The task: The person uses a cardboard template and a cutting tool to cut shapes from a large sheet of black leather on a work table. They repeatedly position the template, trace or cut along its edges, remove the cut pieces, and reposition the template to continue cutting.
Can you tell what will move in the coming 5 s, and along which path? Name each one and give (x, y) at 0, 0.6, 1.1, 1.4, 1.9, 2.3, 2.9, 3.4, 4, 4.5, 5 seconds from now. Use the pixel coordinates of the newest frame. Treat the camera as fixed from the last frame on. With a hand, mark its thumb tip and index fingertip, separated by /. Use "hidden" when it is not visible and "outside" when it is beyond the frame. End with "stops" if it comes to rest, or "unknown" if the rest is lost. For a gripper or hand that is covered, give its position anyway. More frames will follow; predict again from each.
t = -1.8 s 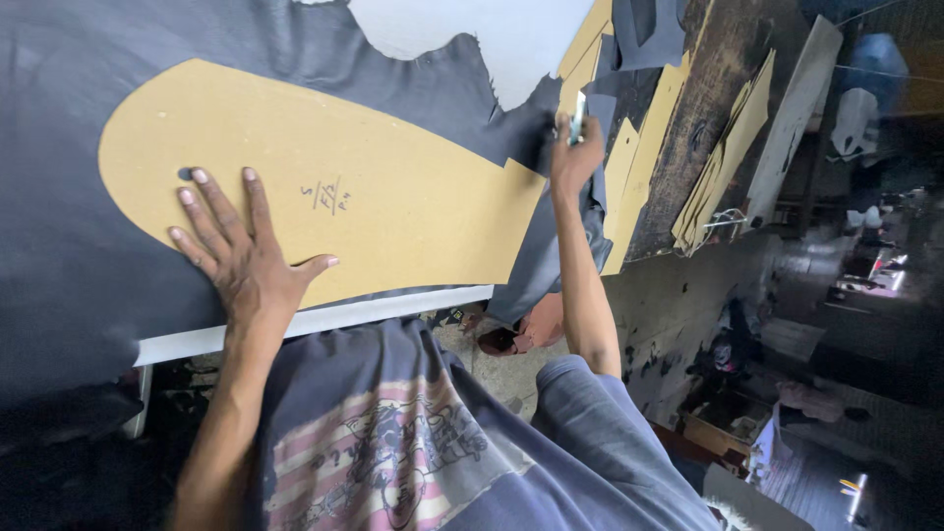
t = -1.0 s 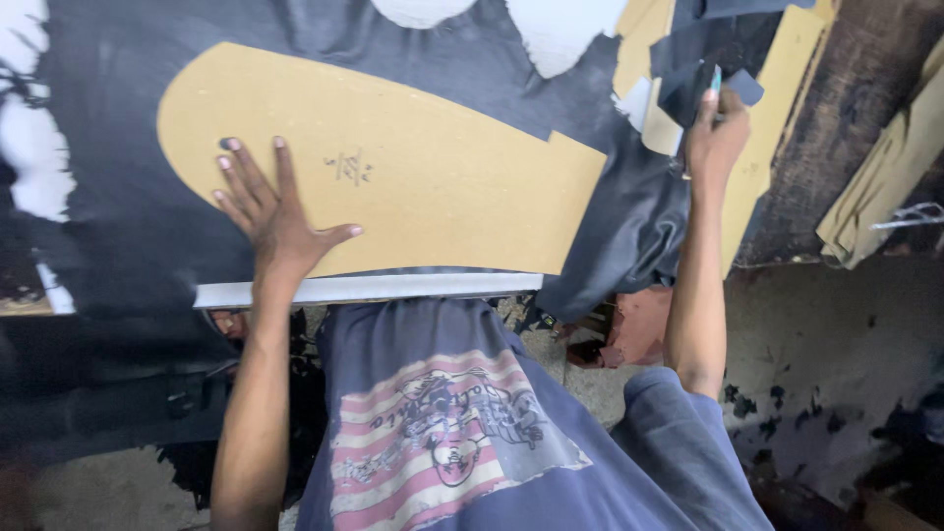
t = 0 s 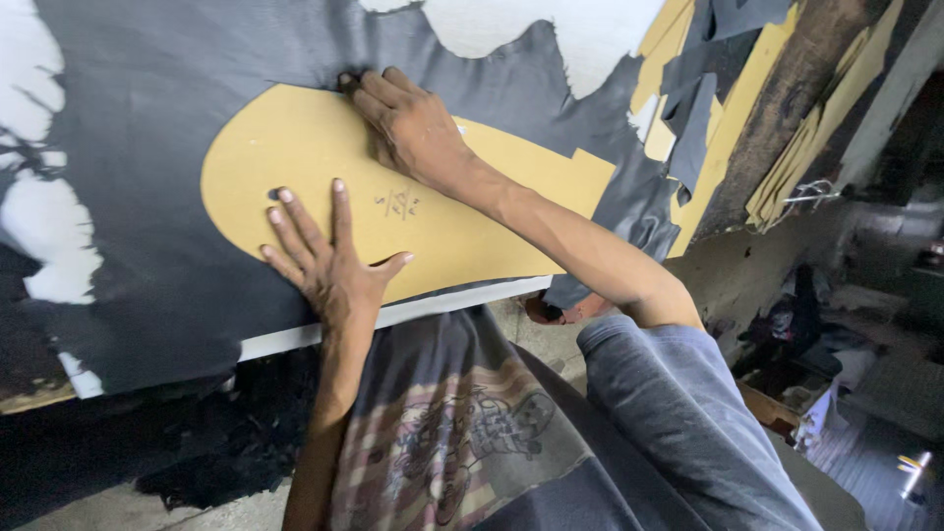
teal-handled cutting knife: (398, 103) (625, 161) (611, 133) (610, 141) (620, 177) (643, 173) (610, 223) (584, 263) (439, 260) (470, 269) (632, 266)
left hand: (411, 260)/(335, 184) (405, 244)/(315, 170) (378, 256)/(320, 185) (403, 260)/(301, 193) (346, 260)/(277, 197) (405, 211)/(353, 141) (573, 240)/(590, 179) (534, 220)/(549, 170) (376, 234)/(366, 149) (357, 227)/(379, 157) (393, 243)/(401, 192)
right hand: (379, 132)/(357, 92) (601, 168)/(599, 152) (601, 159)/(585, 142) (608, 159)/(594, 143) (611, 183)/(607, 159) (638, 173)/(639, 159) (623, 170)/(627, 164) (585, 261)/(587, 250) (421, 281)/(398, 261) (435, 300)/(416, 275) (603, 268)/(593, 252)

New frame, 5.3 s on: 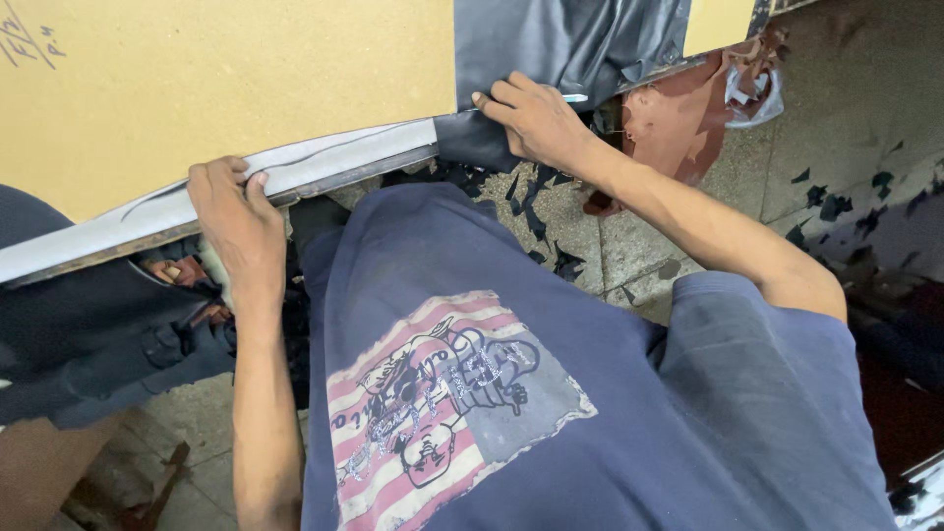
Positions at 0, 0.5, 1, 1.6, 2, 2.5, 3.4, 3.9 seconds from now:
teal-handled cutting knife: (553, 99) (478, 233) outside (95, 94) (100, 67) (40, 4) outside outside
thin black leather trimming: (302, 156) (430, 160) hidden hidden hidden hidden hidden hidden
left hand: (261, 180)/(248, 175) (439, 235)/(441, 229) (98, 154)/(76, 143) (205, 80)/(131, 49) (265, 72)/(265, 61) (261, 64)/(256, 51) (227, 66)/(148, 8) (132, 75)/(37, 29)
right hand: (507, 119)/(478, 99) (456, 248)/(441, 209) outside (135, 140)/(69, 141) (178, 114)/(140, 148) (129, 75)/(128, 104) outside outside

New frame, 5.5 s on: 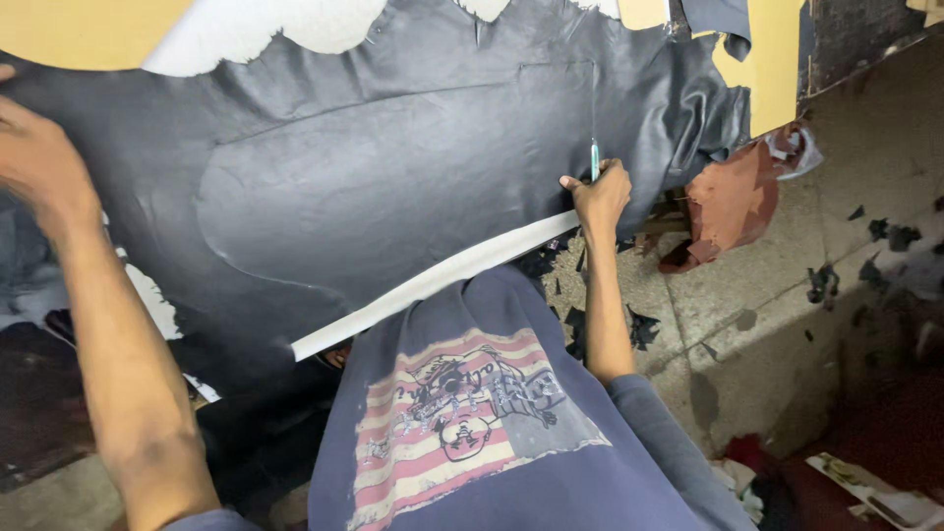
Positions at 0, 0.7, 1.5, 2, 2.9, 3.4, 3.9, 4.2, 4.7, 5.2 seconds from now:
teal-handled cutting knife: (594, 159) (596, 180) (577, 165) outside (337, 270) (365, 177) (514, 194) (503, 190) (540, 188) (567, 115)
large black leather sheet: (398, 74) (398, 74) (398, 74) (398, 74) (342, 81) (348, 199) (392, 114) (432, 124) (450, 150) (463, 97)
curved black leather panel: (413, 184) (441, 173) (349, 196) hidden hidden hidden hidden outside stops
left hand: (13, 107)/(32, 84) (306, 304)/(303, 276) (310, 298)/(308, 282) unknown
right hand: (564, 183)/(603, 175) (565, 184)/(573, 178) (555, 145)/(559, 172) outside (325, 295)/(336, 268) (367, 205)/(370, 199) (487, 201)/(506, 195) (486, 203)/(499, 209) (518, 193)/(531, 194) (528, 122)/(529, 100)

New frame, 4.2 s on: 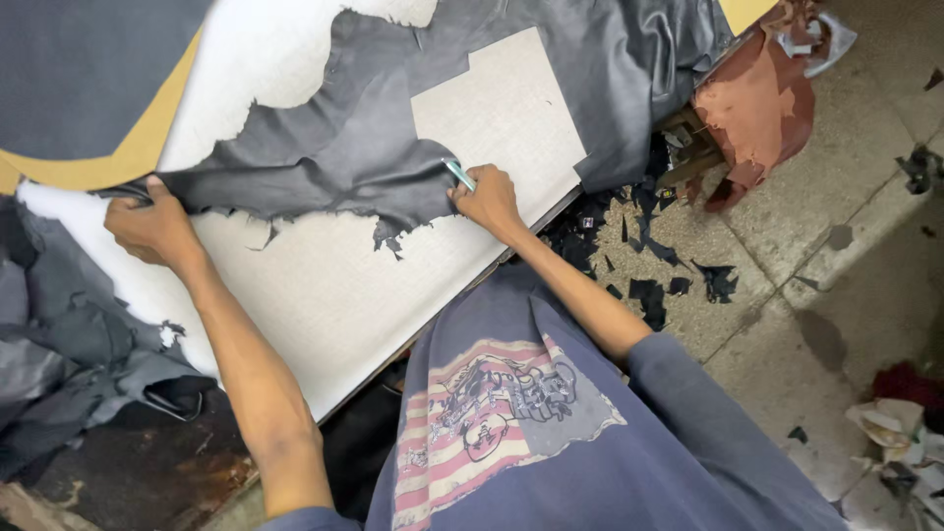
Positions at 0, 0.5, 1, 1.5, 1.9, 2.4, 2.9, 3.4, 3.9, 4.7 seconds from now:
teal-handled cutting knife: (460, 174) (486, 159) (454, 83) (473, 140) (451, 115) (465, 118) (477, 121) (489, 124) (518, 170) (378, 128)
large black leather sheet: (376, 140) (379, 161) (343, 116) (358, 213) (331, 229) (374, 252) stops
small rectangular cardboard template: hidden hidden hidden hidden hidden hidden hidden (430, 156) (427, 160) (487, 150)
left hand: (151, 182)/(130, 205) (149, 229)/(171, 231) outside (228, 381)/(223, 390) (426, 204)/(390, 163) (342, 233)/(307, 205) (369, 205)/(361, 169) (385, 183)/(375, 152) (381, 178)/(371, 149) (440, 204)/(410, 163)
right hand: (449, 193)/(464, 194) (467, 173)/(480, 169) (416, 108)/(414, 86) (448, 159)/(453, 154) (430, 115)/(421, 125) unknown

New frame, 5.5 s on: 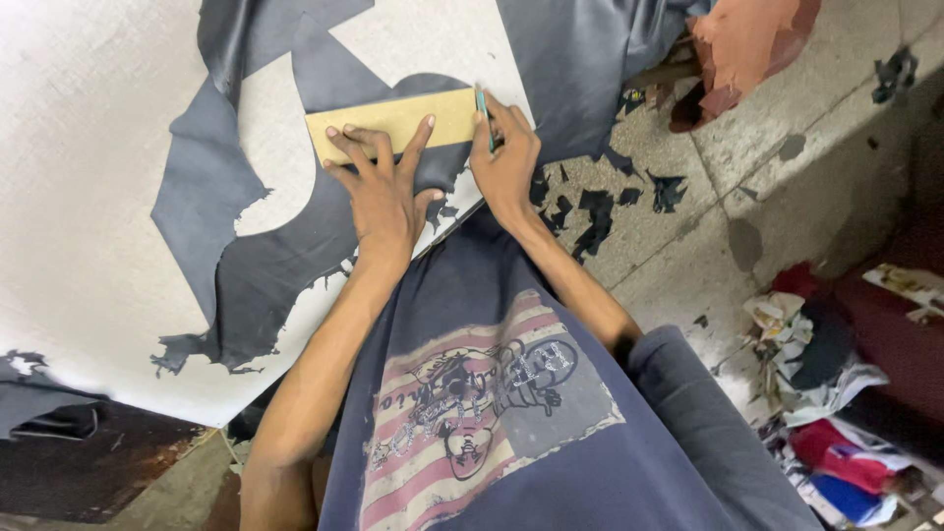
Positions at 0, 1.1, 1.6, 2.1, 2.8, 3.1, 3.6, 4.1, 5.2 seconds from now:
teal-handled cutting knife: (482, 109) (390, 91) (382, 95) (421, 150) (520, 122) (518, 117) (403, 130) (460, 122) (580, 108)
small rectangular cardboard template: (392, 124) (392, 124) (392, 124) (392, 124) (410, 99) (409, 99) (421, 94) (421, 94) outside
right hand: (482, 118)/(483, 88) (387, 107)/(392, 78) (380, 110)/(382, 84) (424, 161)/(432, 164) (485, 116)/(493, 94) (487, 112)/(494, 95) (422, 140)/(401, 112) (419, 154)/(382, 129) (578, 107)/(570, 98)

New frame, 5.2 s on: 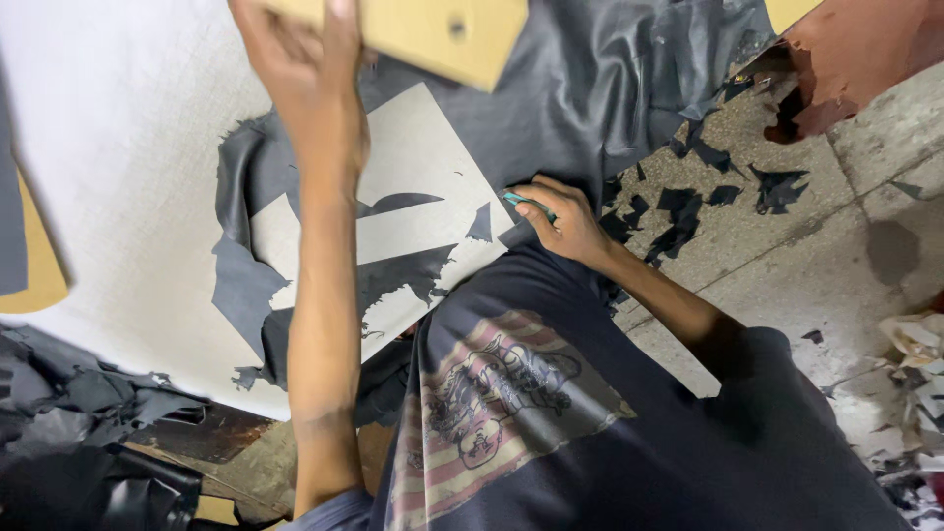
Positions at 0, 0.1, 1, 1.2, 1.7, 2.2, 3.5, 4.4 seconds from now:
teal-handled cutting knife: (524, 204) (525, 204) (358, 266) (400, 246) (417, 233) (429, 248) outside outside
large black leather sheet: (501, 133) (501, 133) (248, 328) (263, 311) (302, 299) (307, 296) (412, 295) (412, 295)
long straight cardboard template: (792, 12) (792, 12) (792, 12) (792, 12) (792, 12) (792, 12) outside outside
left hand: (341, 13)/outside outside (174, 355)/(145, 354) (213, 368)/(180, 375) (279, 345)/(240, 329) (309, 321)/(255, 302) (342, 336)/(302, 316) (347, 327)/(310, 308)
right hand: (518, 205)/(515, 192) (519, 201)/(515, 189) (351, 277)/(364, 270) (370, 249)/(390, 253) (389, 233)/(404, 237) (398, 242)/(414, 246) outside outside

